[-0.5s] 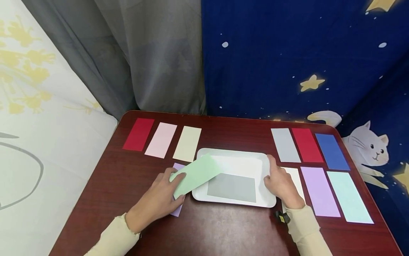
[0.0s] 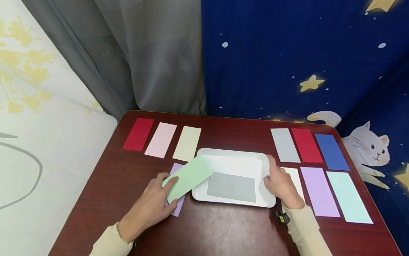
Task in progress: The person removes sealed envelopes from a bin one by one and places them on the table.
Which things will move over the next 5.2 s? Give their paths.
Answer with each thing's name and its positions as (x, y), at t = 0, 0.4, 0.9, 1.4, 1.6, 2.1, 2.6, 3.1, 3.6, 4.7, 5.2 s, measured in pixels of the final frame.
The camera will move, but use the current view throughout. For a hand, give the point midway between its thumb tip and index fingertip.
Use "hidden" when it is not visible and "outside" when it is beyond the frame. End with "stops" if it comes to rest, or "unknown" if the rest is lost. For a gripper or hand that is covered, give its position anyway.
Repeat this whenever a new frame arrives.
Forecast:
light green envelope: (186, 178) (180, 181) (168, 184) (152, 183) (146, 182) stops
left hand: (172, 189) (166, 192) (156, 196) (141, 196) (134, 195) (133, 196) (137, 196) (148, 185) (183, 172) (216, 187) (220, 191)

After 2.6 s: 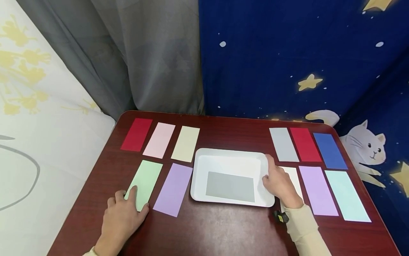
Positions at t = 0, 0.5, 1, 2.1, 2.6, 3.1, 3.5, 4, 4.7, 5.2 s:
gray envelope: (230, 186) (230, 186) (230, 186) (231, 187) (231, 186) (231, 186) (231, 183) (230, 179) (228, 176) (226, 174)
left hand: (135, 197) (146, 185) (181, 173) (215, 187) (219, 191) (218, 187) (218, 187) (217, 183) (214, 180) (212, 179)

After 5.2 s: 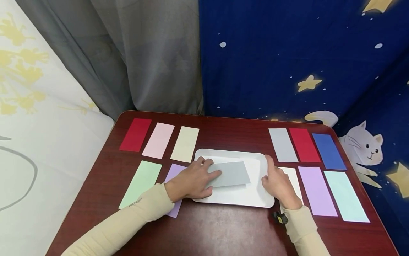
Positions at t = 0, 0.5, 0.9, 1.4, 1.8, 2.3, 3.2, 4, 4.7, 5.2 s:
gray envelope: (226, 175) (223, 173) (220, 171) (216, 169) (211, 168) (203, 167) (192, 166) (174, 167) (154, 169) (143, 173)
left hand: (211, 180) (209, 178) (207, 176) (202, 175) (197, 174) (190, 174) (180, 174) (162, 175) (143, 179) (133, 182)

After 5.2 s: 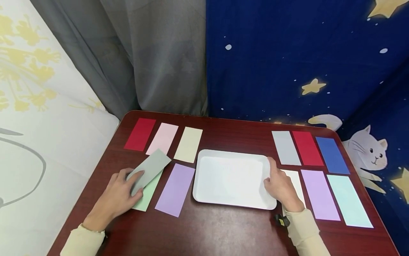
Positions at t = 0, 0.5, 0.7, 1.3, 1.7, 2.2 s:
gray envelope: (147, 171) (137, 174) (135, 175) (122, 175) (116, 176) (116, 176)
left hand: (137, 180) (127, 184) (125, 185) (113, 185) stops

